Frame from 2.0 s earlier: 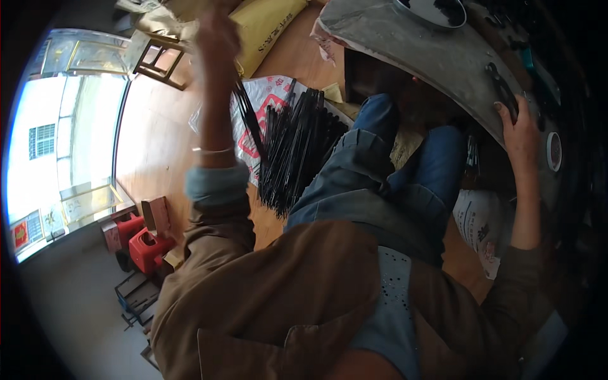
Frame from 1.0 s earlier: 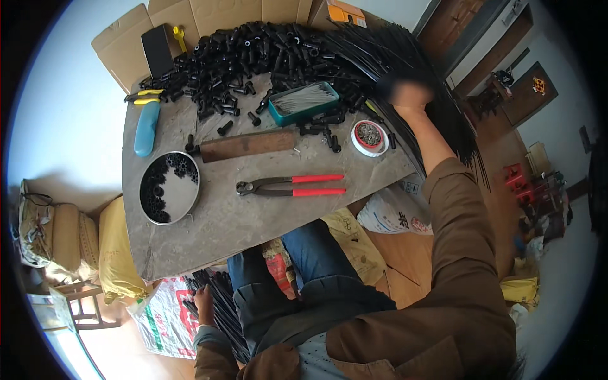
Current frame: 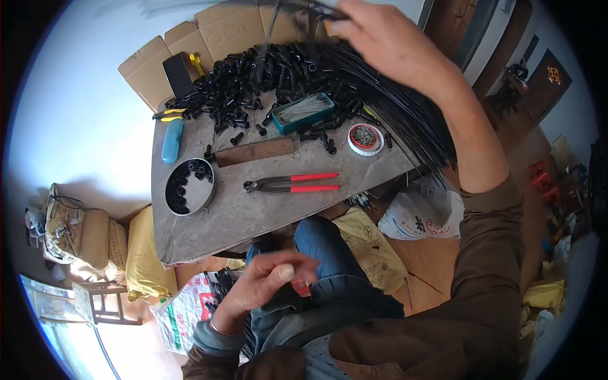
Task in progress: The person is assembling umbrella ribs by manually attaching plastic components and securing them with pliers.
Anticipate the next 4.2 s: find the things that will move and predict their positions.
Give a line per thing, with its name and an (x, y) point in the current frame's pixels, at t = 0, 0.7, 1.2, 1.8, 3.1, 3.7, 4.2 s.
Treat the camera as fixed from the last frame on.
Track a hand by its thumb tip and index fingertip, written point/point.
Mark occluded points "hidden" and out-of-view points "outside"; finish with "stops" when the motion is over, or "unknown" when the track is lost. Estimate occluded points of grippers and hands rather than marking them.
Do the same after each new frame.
bundle of thin black umbrella ribs: (318, 11) (355, 86) (378, 103) (339, 107) (310, 94) (197, 119) (182, 89)
left hand: (291, 271)/(314, 261) (351, 153)/(337, 134) (370, 69)/(398, 82) (326, 48)/(357, 69) outside (171, 55)/(197, 68) (170, 33)/(194, 75)
right hand: (337, 33)/(353, 35) (385, 108)/(386, 101) (399, 137)/(405, 122) (442, 103)/(447, 104) (349, 112)/(291, 135) (198, 172)/(205, 179) (182, 151)/(183, 153)

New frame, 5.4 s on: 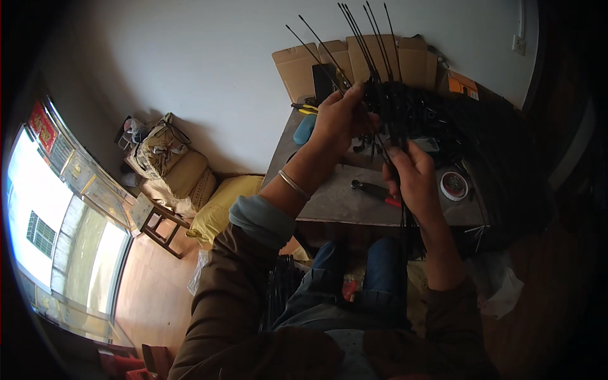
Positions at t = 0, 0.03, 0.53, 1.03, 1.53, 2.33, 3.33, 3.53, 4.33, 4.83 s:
bundle of thin black umbrella ribs: (388, 123) (388, 123) (377, 133) (373, 135) (366, 121) (347, 147) (357, 204) (360, 197) (355, 180) (354, 180)
red-handled pliers: (380, 194) (380, 194) (380, 194) (380, 194) (380, 194) (390, 191) (400, 187) stops
left hand: (357, 83)/(363, 98) (358, 83)/(364, 99) (366, 82)/(392, 100) (369, 93)/(381, 100) (369, 101)/(379, 101) (350, 123)/(366, 117) (364, 226)/(372, 225) (364, 225)/(368, 219) (366, 170)/(372, 161) (364, 167)/(372, 160)
right hand: (394, 146)/(386, 152) (393, 146)/(385, 152) (386, 161)/(372, 164) (386, 190)/(372, 189) (470, 131)/(459, 131) (396, 206)/(398, 185) (368, 153)/(352, 143) (360, 154)/(346, 156) (420, 145)/(422, 143) (420, 118)/(421, 117)

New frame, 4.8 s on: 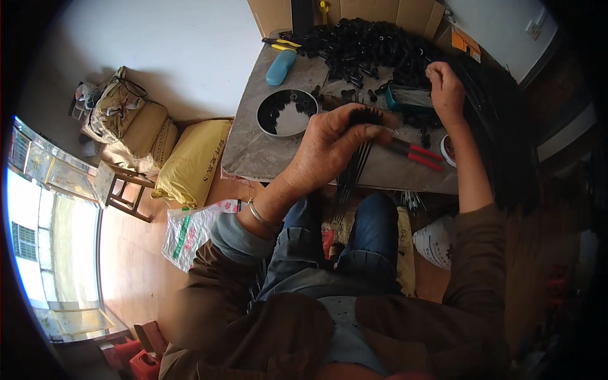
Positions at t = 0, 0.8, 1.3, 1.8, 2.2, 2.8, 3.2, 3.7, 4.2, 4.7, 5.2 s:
thin metal wire: hidden (398, 94) (387, 111) (386, 112) (391, 115) (390, 116) (387, 111) (375, 106) (373, 108) (376, 113) (375, 113)
left hand: (376, 130)/(385, 119) (372, 126)/(382, 114) (370, 124)/(380, 113) (372, 126)/(383, 117) (378, 130)/(390, 122) (380, 135)/(392, 125) (375, 138)/(388, 117) (363, 133)/(376, 110) (363, 136)/(375, 114) unknown
right hand: (428, 71)/(428, 70) (414, 85)/(411, 83) (408, 119)/(397, 106) (408, 121)/(397, 108) (406, 119)/(403, 111) (401, 119)/(399, 111) (392, 116)/(390, 107) (382, 109)/(379, 103) (382, 110)/(379, 104) (385, 112)/(382, 106) (384, 112)/(382, 108)

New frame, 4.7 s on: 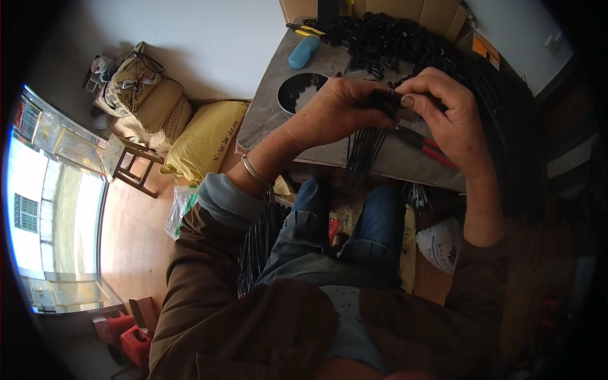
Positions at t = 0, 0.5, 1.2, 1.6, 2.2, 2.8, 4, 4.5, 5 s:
bundle of thin black umbrella ribs: (372, 132) (373, 134) (375, 133) (372, 141) (368, 148) (364, 142) stops
thin metal wire: (398, 97) (398, 97) hidden hidden hidden hidden (403, 178) (413, 164) hidden
right hand: (407, 98)/(405, 91) (406, 97)/(404, 93) (374, 105)/(384, 81) (359, 85)/(383, 85) (415, 76)/(416, 77) (432, 77)/(433, 77) (386, 90)/(383, 88) (381, 88)/(379, 84) (399, 93)/(398, 94)

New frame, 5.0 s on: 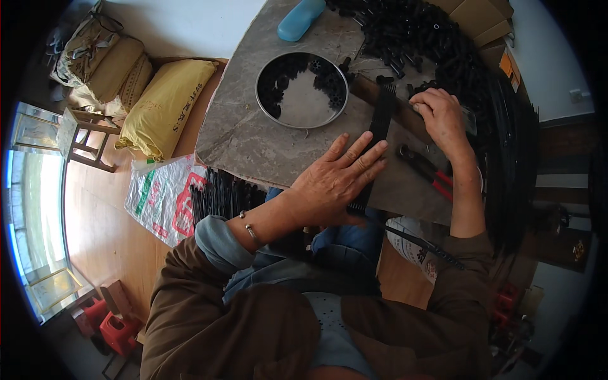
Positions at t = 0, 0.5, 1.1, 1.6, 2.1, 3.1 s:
left hand: (355, 221)/(385, 162) (355, 220)/(385, 162) (344, 216)/(381, 172) (343, 216)/(381, 172) (340, 221)/(381, 172) (345, 223)/(382, 173)
right hand: (419, 104)/(417, 103) (445, 77)/(443, 73) (461, 101)/(460, 97) (424, 111)/(418, 106) (421, 107)/(415, 104) (413, 101)/(408, 98)

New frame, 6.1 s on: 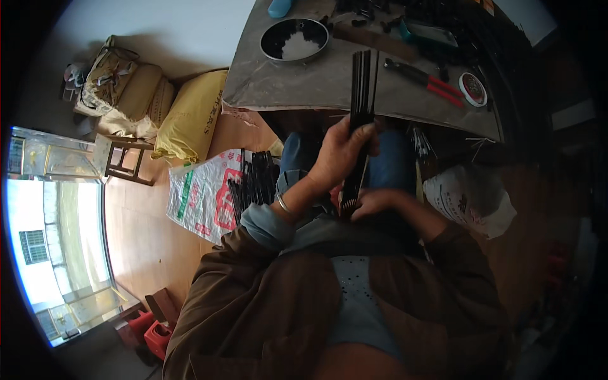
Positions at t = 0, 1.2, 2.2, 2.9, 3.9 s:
bundle of thin black umbrella ribs: (358, 142) (377, 183) (378, 186) (379, 187) (376, 179)
thin metal wire: hidden (404, 132) (410, 136) (409, 136) (390, 130)
left hand: (372, 126)/(377, 126) (394, 145)/(395, 124) (397, 148)/(408, 131) (395, 146)/(407, 130) (387, 145)/(395, 130)
right hand: (352, 218)/(346, 215) (430, 135)/(427, 132) (427, 144)/(421, 138) (421, 140)/(415, 137) (407, 137)/(406, 139)

